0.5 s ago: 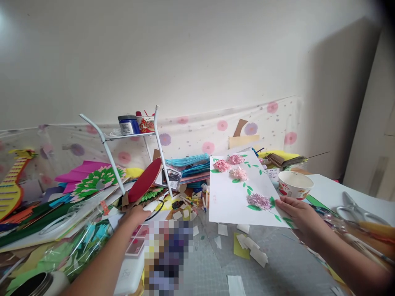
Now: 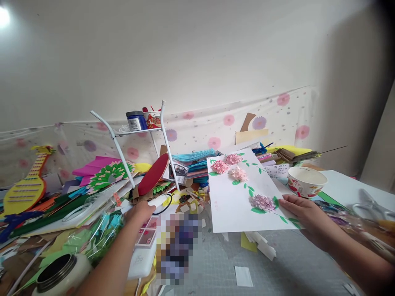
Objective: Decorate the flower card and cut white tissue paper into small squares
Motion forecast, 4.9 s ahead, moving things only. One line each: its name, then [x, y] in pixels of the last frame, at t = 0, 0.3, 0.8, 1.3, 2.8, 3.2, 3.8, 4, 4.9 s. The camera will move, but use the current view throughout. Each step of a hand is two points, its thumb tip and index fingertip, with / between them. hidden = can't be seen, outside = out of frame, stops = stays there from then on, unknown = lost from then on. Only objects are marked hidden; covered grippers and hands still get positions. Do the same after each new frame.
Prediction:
white card with pink paper flowers: [246, 194] [218, 202] [148, 185] [148, 189] stops
white tissue paper roll: [157, 201] [146, 210] [139, 257] [158, 245] hidden [250, 250] [229, 231] [230, 233] [241, 240]
white paper bowl with red print: [307, 183] [307, 183] [307, 183] [307, 183] [301, 175] [304, 169] [273, 235] [289, 209] [289, 212]
left hand: [152, 206]/[147, 206] [137, 222]/[134, 211] [121, 288]/[120, 261] [145, 274]/[154, 257] unknown
right hand: [274, 203]/[278, 202] [250, 207]/[255, 206] [165, 173]/[167, 173] [191, 190]/[190, 188] [300, 187]/[297, 180] [316, 183]/[317, 183] [299, 251]/[292, 247] [305, 225]/[308, 229] [267, 252]/[256, 239]

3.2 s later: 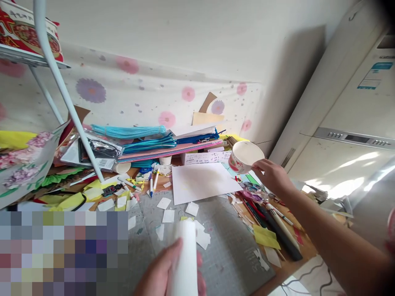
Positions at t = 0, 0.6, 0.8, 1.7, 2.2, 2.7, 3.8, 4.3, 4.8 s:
white tissue paper roll: [185, 259] [160, 243] [161, 244] [175, 248] [115, 217] [104, 220] [179, 280] [158, 243] [167, 243]
white paper bowl with red print: [245, 158] [213, 228] [230, 197] [235, 197] stops
bunch of small white and yellow paper scraps: [201, 235] [201, 235] [201, 235] [201, 235] [174, 241] [168, 238] hidden [103, 202] [103, 202]
left hand: [182, 230]/[192, 234] [142, 207]/[159, 205] [153, 210]/[165, 215] [170, 227]/[173, 220] [110, 199]/[130, 189] [94, 198]/[119, 188] [169, 284]/[191, 249] [138, 270]/[178, 238] [146, 279]/[176, 238]
right hand: [252, 171]/[252, 171] [233, 245]/[228, 241] [241, 214]/[242, 215] [203, 264]/[193, 246] [165, 284]/[164, 239] [156, 220]/[155, 223] unknown

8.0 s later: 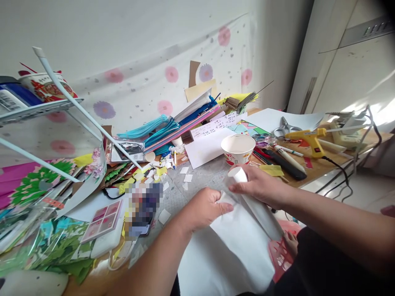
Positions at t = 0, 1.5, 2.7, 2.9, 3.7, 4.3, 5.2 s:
white tissue paper roll: [256, 204] [257, 189] [234, 196] [249, 201] [281, 203] [258, 195] [250, 199]
white tissue sheet: hidden [196, 239] [158, 271] [140, 282] [128, 233] [210, 251] [217, 251]
left hand: [236, 210]/[230, 216] [207, 203]/[205, 196] [155, 198]/[155, 182] [141, 210]/[138, 188] [125, 191]/[120, 182] [240, 199]/[217, 205] [262, 237]/[249, 218]
right hand: [233, 184]/[235, 177] [239, 161]/[235, 158] [221, 184]/[218, 171] [235, 181]/[229, 165] [256, 183]/[242, 163] [238, 189]/[226, 180] [221, 175]/[220, 167]

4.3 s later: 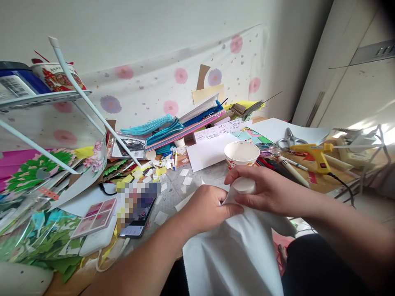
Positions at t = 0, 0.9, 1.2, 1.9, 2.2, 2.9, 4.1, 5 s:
white tissue paper roll: [262, 207] [253, 210] [252, 209] [247, 215] [226, 189] [169, 168] [188, 157] [157, 176]
white tissue sheet: [207, 263] [214, 263] [209, 254] [200, 247] [181, 222] [148, 234] [156, 210] [156, 210]
white tissue sheet: hidden [254, 267] [251, 270] [237, 275] [226, 260] [208, 227] [208, 208] [224, 221]
left hand: [242, 210]/[217, 213] [264, 253]/[249, 230] [264, 235]/[248, 227] [238, 238]/[239, 238] [215, 236]/[221, 239] [178, 192]/[183, 190] [189, 168]/[189, 176] [172, 151]/[177, 164]
right hand: [240, 199]/[229, 188] [224, 183]/[224, 174] [222, 189]/[218, 178] [213, 196]/[205, 188] [192, 171]/[191, 165] [130, 163]/[127, 157] [159, 156]/[154, 150] [199, 214]/[203, 209]

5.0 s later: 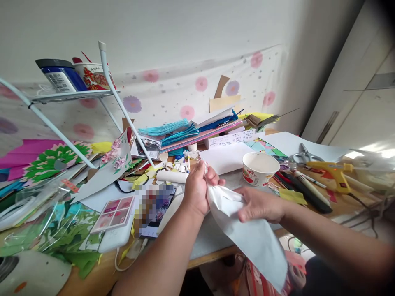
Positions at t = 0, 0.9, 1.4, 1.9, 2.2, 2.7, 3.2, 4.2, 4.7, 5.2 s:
white tissue sheet: [177, 207] [177, 207] [177, 207] [177, 207] [177, 207] [177, 207] [187, 229] [218, 195] [211, 186] [202, 197]
white tissue sheet: [248, 230] [258, 271] [250, 233] [246, 212] [232, 216] [233, 205] [238, 207] [267, 205] [237, 194] [216, 190]
left hand: [208, 156]/[208, 169] [254, 216]/[245, 208] [231, 282]/[212, 279] [208, 229]/[200, 224] [219, 221]/[217, 201] [186, 177]/[181, 157] [196, 210]/[198, 201] [219, 193]/[222, 192] [198, 176]/[205, 176] [192, 174]/[205, 175]
right hand: [238, 221]/[233, 216] [250, 286]/[253, 286] unknown

